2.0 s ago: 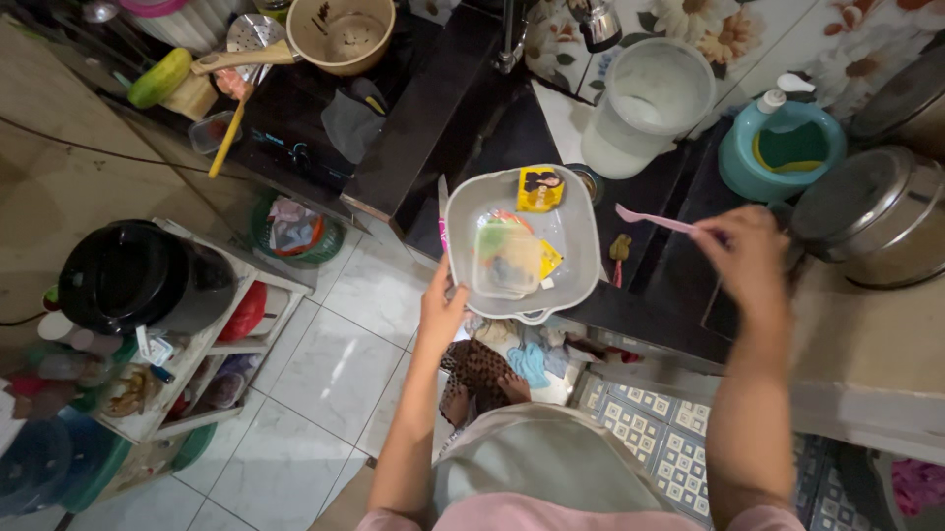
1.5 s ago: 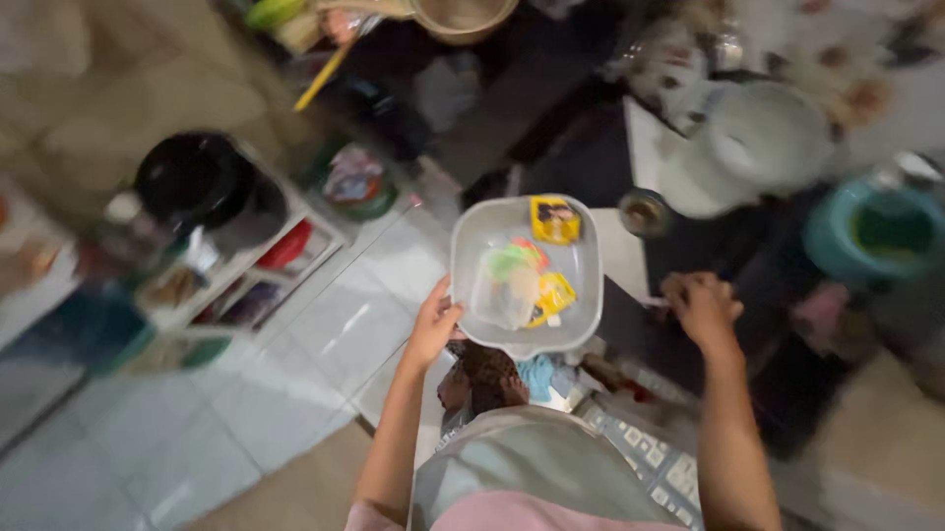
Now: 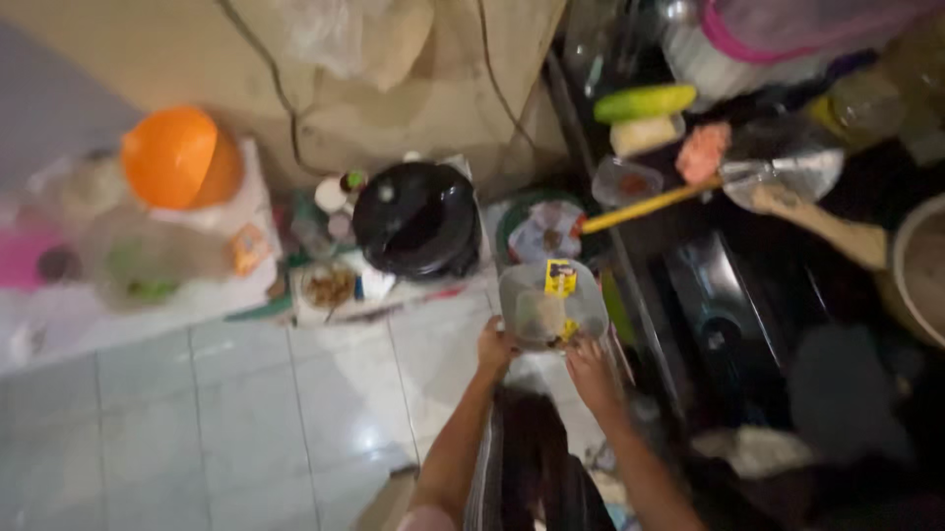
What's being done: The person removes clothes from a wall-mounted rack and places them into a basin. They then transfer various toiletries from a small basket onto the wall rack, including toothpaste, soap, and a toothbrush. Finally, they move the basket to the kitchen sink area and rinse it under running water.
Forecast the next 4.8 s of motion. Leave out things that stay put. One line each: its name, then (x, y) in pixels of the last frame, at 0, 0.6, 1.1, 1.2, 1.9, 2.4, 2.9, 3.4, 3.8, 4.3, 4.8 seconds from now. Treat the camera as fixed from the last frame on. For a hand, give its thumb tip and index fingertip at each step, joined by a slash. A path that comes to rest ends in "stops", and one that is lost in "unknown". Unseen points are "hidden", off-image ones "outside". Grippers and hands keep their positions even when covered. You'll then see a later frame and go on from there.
grey square plastic basin: (552, 304) (520, 230) (525, 221) (531, 219) (515, 223) (528, 297) (557, 348) (628, 384) (637, 352) (687, 316) (687, 324)
yellow sachet with a portrait: (561, 277) (550, 229) hidden hidden hidden hidden hidden hidden hidden hidden hidden
clear plastic food packaging: (540, 317) hidden hidden hidden hidden (553, 219) hidden hidden hidden hidden hidden
left hand: (516, 328)/(503, 307) (519, 278)/(513, 262) (525, 275)/(525, 260) (524, 273)/(523, 259) (524, 266)/(518, 258) (508, 298)/(501, 288) (491, 331)/(487, 305) (538, 344)/(536, 297) (564, 337)/(553, 303) (623, 320)/(617, 283) (613, 326)/(609, 285)
right hand: (568, 355)/(565, 341) (554, 273)/(554, 266) (571, 257)/(576, 249) (572, 256)/(578, 247) (551, 279)/(545, 266) (551, 352)/(543, 335) (543, 398)/(541, 386) (589, 420)/(585, 404) (636, 413)/(639, 400) (709, 300)/(708, 280) (697, 244)/(697, 240)

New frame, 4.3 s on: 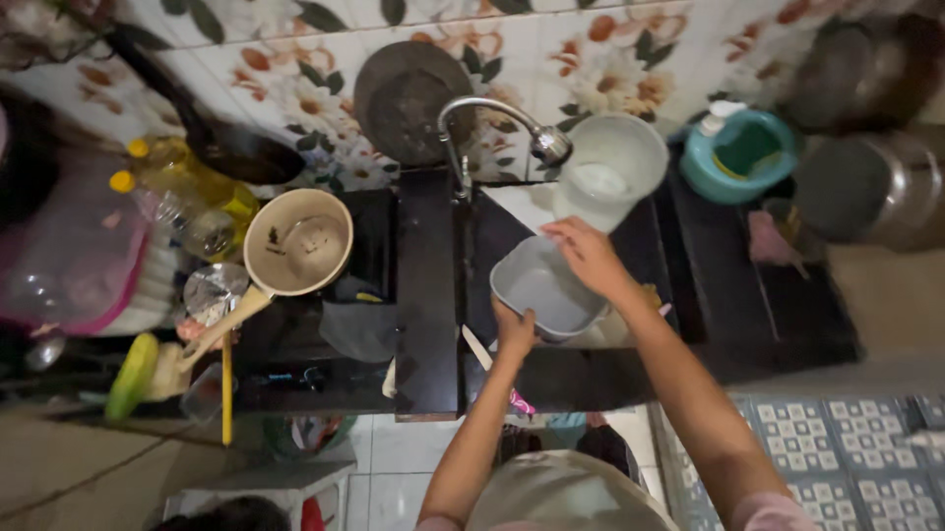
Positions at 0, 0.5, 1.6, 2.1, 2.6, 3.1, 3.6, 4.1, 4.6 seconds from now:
grey square plastic basin: (548, 288) (560, 287) (535, 242) (535, 242) (533, 246) (537, 238) (521, 247) (555, 261) (542, 263)
pink plastic fork: (661, 311) (661, 311) (661, 311) (661, 311) (661, 311) (661, 311) (597, 272) hidden hidden
left hand: (529, 312)/(496, 287) (529, 322)/(495, 292) (578, 233)/(577, 235) (544, 226)/(549, 222) (493, 243)/(485, 237) (475, 257)/(465, 233) (464, 258)/(459, 249) (504, 277)/(499, 267) (492, 273)/(487, 266)
right hand: (563, 245)/(547, 230) (519, 206)/(516, 203) (608, 183)/(599, 183) (569, 189)/(559, 185) (619, 184)/(619, 175) (594, 242)/(591, 243) (596, 294)/(598, 292) (534, 265)/(535, 262) (529, 280)/(529, 282)

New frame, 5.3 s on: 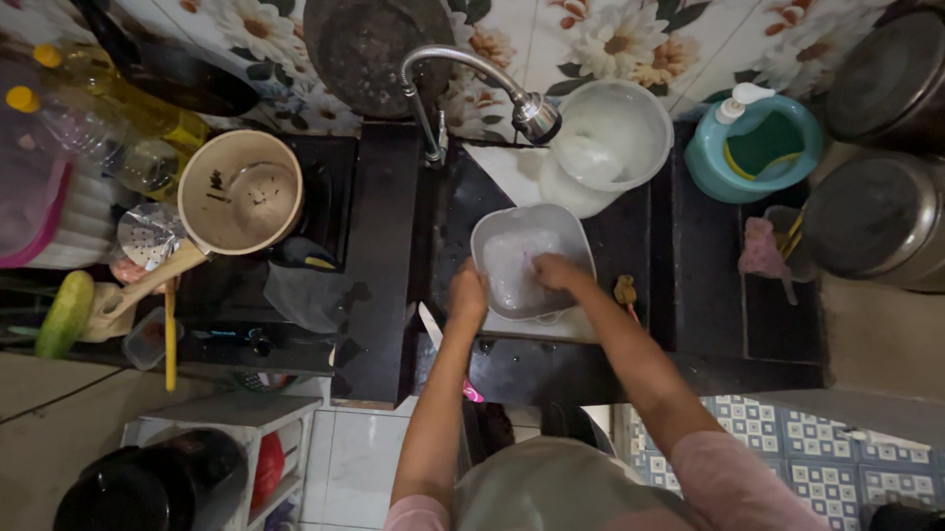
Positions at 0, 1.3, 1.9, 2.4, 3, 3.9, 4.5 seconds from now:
grey square plastic basin: (533, 261) (482, 272) (512, 265) (543, 265) (548, 275) (550, 288) (552, 294)
red-handled spoon with yellowish head: (628, 298) (628, 298) (526, 263) (529, 264) (512, 282) (525, 290) (528, 287)
left hand: (483, 275)/(475, 266) (490, 279)/(489, 271) (473, 296)/(463, 287) (498, 290)/(494, 276) (502, 295)/(494, 285) (501, 305)/(494, 296) (500, 305)/(495, 291)
right hand: (535, 264)/(538, 261) (643, 231)/(639, 222) (540, 261)/(549, 265) (537, 268)/(539, 269) (541, 271)/(548, 278) (552, 283)/(552, 281) (547, 295)/(561, 296)

